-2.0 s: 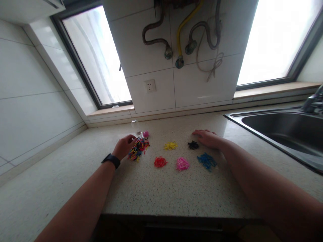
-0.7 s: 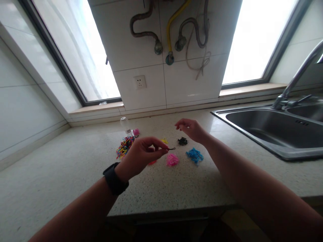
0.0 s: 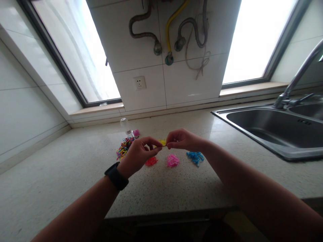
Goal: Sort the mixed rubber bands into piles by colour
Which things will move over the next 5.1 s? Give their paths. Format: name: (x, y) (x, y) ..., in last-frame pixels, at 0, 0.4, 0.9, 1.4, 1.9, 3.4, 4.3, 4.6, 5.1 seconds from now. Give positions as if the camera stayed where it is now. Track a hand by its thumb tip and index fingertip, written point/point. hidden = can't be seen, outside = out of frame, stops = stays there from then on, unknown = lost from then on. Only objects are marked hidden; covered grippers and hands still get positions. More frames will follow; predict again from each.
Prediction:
small black rubber band: (165, 147) (166, 146) (175, 137) (182, 139) hidden hidden hidden hidden hidden
pink rubber band: hidden hidden hidden hidden hidden (140, 134) (157, 140) (161, 141) (162, 142)
left hand: (161, 149)/(161, 147) (153, 144)/(153, 143) (137, 140)/(137, 140) (136, 143)/(136, 139) (134, 144)/(135, 144) (141, 133)/(140, 131) (155, 142)/(156, 140) (158, 143)/(159, 142) (160, 144)/(161, 143)
right hand: (167, 148)/(167, 146) (169, 148)/(168, 145) (179, 138)/(178, 137) (185, 138)/(184, 138) (184, 136)/(184, 137) (183, 136)/(183, 137) (166, 143)/(164, 143) (163, 144)/(163, 143) (163, 142)/(166, 148)

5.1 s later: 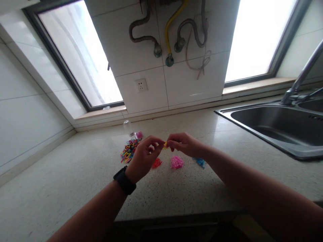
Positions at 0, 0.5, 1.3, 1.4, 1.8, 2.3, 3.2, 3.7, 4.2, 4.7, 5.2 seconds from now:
pink rubber band: (166, 143) (166, 143) (166, 142) (166, 142) (166, 143) (169, 153) hidden hidden hidden hidden hidden
left hand: (163, 145)/(165, 145) (164, 146)/(166, 144) (164, 146)/(164, 143) (164, 146)/(164, 143) (164, 147)/(165, 146) (156, 143)/(158, 143) (130, 144)/(131, 141) (129, 144)/(130, 143) (128, 142)/(129, 142) (134, 140)/(135, 141) (133, 139)/(134, 141)
right hand: (167, 144)/(170, 149) (166, 146)/(170, 148) (167, 144)/(170, 144) (167, 145)/(170, 144) (167, 145)/(170, 145) (171, 153)/(171, 152) (174, 150)/(177, 151) stops

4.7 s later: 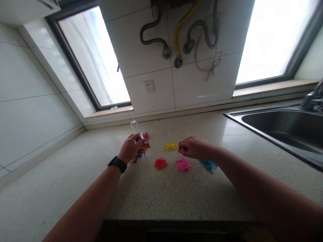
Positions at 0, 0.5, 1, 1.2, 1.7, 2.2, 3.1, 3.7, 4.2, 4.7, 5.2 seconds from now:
black rubber band loop: hidden hidden (166, 147) (169, 151) (169, 156) (172, 155) (190, 146) (191, 151) stops
left hand: (141, 141)/(141, 142) (140, 139)/(141, 142) (163, 145)/(163, 148) (165, 151)/(166, 153) (163, 156)/(164, 156) (165, 156)/(168, 156) (187, 147)/(185, 148) (173, 148)/(174, 149) (126, 142)/(127, 141) (127, 140)/(129, 141) (129, 141)/(131, 142)
right hand: (181, 152)/(183, 153) (181, 152)/(183, 154) (181, 152)/(183, 154) (181, 152)/(183, 154) (182, 152)/(183, 154) (182, 148)/(183, 150) (194, 132)/(194, 135) (194, 132)/(193, 135) (194, 132)/(194, 135) (189, 127)/(189, 129) (154, 145)/(153, 143)

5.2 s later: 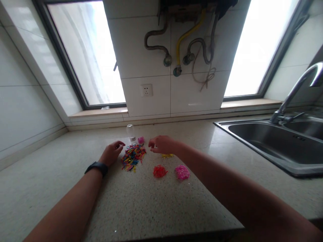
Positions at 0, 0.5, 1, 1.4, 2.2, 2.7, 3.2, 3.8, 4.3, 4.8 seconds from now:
red rubber band: hidden (145, 148) (151, 150) (174, 146) (178, 141) (178, 143) (176, 144) (163, 167) (160, 170) hidden
right hand: (152, 151)/(150, 148) (147, 152)/(148, 151) (157, 150)/(156, 150) (179, 148)/(178, 148) (183, 143)/(180, 143) (182, 145)/(178, 145) (180, 147)/(177, 147) (168, 169)/(169, 169) (164, 172)/(167, 170) (178, 147)/(178, 149)

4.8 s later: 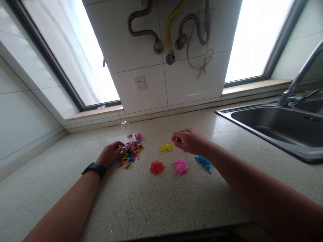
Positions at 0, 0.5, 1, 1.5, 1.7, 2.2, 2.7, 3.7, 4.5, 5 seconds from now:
blue rubber band: hidden hidden hidden hidden hidden (135, 138) (171, 154) (165, 145) (171, 151) (206, 163)
left hand: (123, 146)/(124, 147) (122, 146)/(124, 143) (124, 146)/(124, 147) (124, 147)/(124, 147) (124, 146)/(123, 147) (134, 138)/(133, 139) (164, 154)/(164, 156) (160, 145)/(161, 149) (167, 150)/(165, 153) (205, 161)/(200, 166)
right hand: (174, 140)/(175, 142) (189, 133)/(190, 135) (188, 133)/(189, 135) stops

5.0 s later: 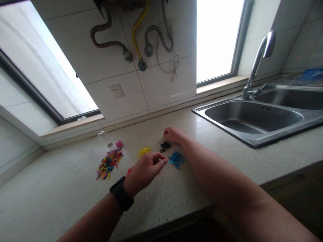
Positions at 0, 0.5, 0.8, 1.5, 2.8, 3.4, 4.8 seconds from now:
orange-red rubber band: hidden hidden hidden hidden hidden (112, 168) (124, 146)
left hand: (168, 161)/(167, 165) (172, 162)/(174, 161) (165, 197)/(168, 197) (156, 221)/(163, 220) (161, 234)/(166, 228) (163, 229)/(169, 226) (162, 236)/(163, 226)
right hand: (165, 135)/(165, 135) (165, 135)/(165, 135) (165, 135)/(165, 135) (165, 136)/(166, 136) (125, 167)/(113, 164) (115, 178)/(112, 170) (128, 147)/(128, 148)

